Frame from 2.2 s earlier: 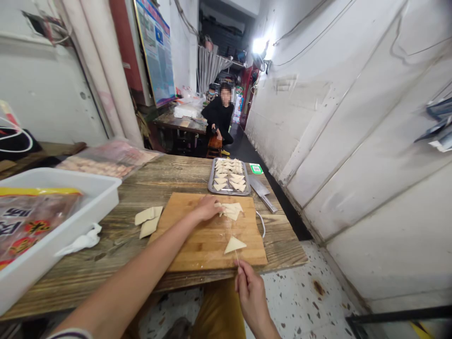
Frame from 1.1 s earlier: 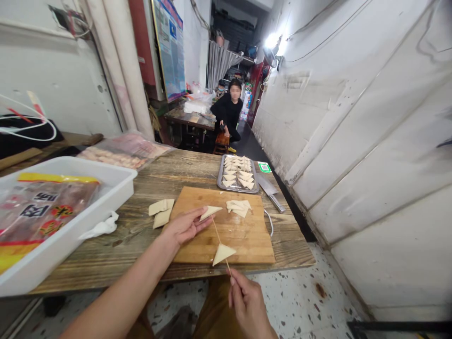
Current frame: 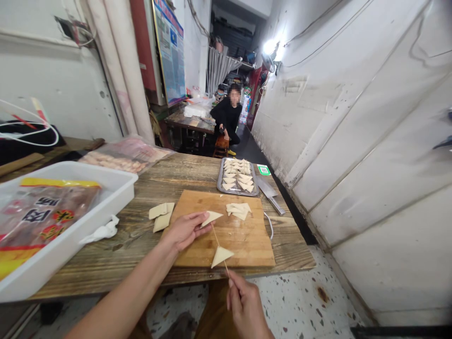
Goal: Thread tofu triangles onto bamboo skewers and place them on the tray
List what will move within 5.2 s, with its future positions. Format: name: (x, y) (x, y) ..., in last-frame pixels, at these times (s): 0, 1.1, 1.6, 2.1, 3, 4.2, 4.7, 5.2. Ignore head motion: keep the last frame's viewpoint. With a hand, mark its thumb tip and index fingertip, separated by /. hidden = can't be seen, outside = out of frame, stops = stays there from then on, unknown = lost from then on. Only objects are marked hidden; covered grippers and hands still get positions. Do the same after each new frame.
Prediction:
bamboo skewer with tofu: (222, 255) (220, 250) (222, 243) (246, 242) (245, 246) (218, 258) (219, 255) (217, 253)
pale tofu triangle: (211, 218) (213, 219) (221, 228) (245, 229) (242, 232) (213, 245) (214, 241) (213, 239)
pale tofu triangle: hidden hidden hidden (236, 209) (233, 207) (205, 219) stops
left hand: (208, 216)/(210, 214) (209, 216)/(212, 215) (218, 225)/(221, 224) (235, 205)/(234, 207) (235, 208)/(236, 206) (202, 219)/(205, 216) (206, 222)/(209, 219) (205, 217)/(206, 217)
right hand: (230, 281)/(219, 276) (227, 277)/(219, 263) (230, 268)/(220, 258) (251, 265)/(244, 258) (250, 271)/(242, 263) (228, 287)/(215, 279) (226, 283)/(216, 272) (227, 282)/(217, 268)

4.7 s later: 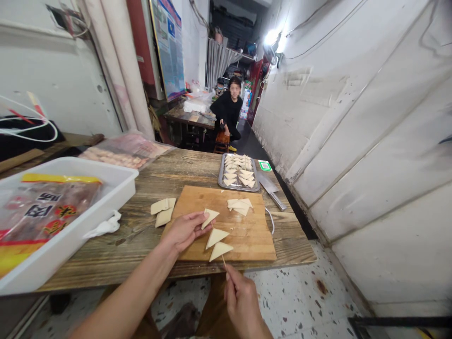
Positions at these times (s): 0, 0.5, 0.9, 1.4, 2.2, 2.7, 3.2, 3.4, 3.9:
right hand: (228, 277)/(218, 266) (229, 275)/(219, 262) (230, 278)/(219, 264) (230, 278)/(220, 264) (230, 275)/(219, 264) (232, 268)/(221, 263) (232, 267)/(221, 272) (232, 268)/(220, 267) (239, 264)/(229, 266)

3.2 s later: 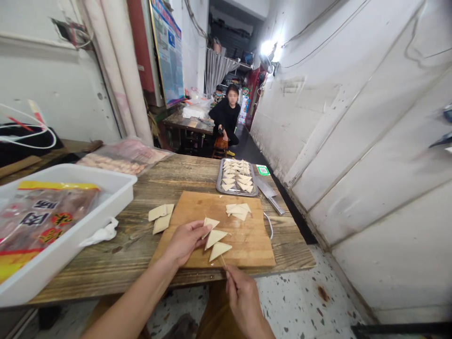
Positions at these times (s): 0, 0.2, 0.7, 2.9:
right hand: (230, 273)/(219, 279) (231, 275)/(219, 274) (237, 271)/(227, 273) (281, 258)/(274, 253)

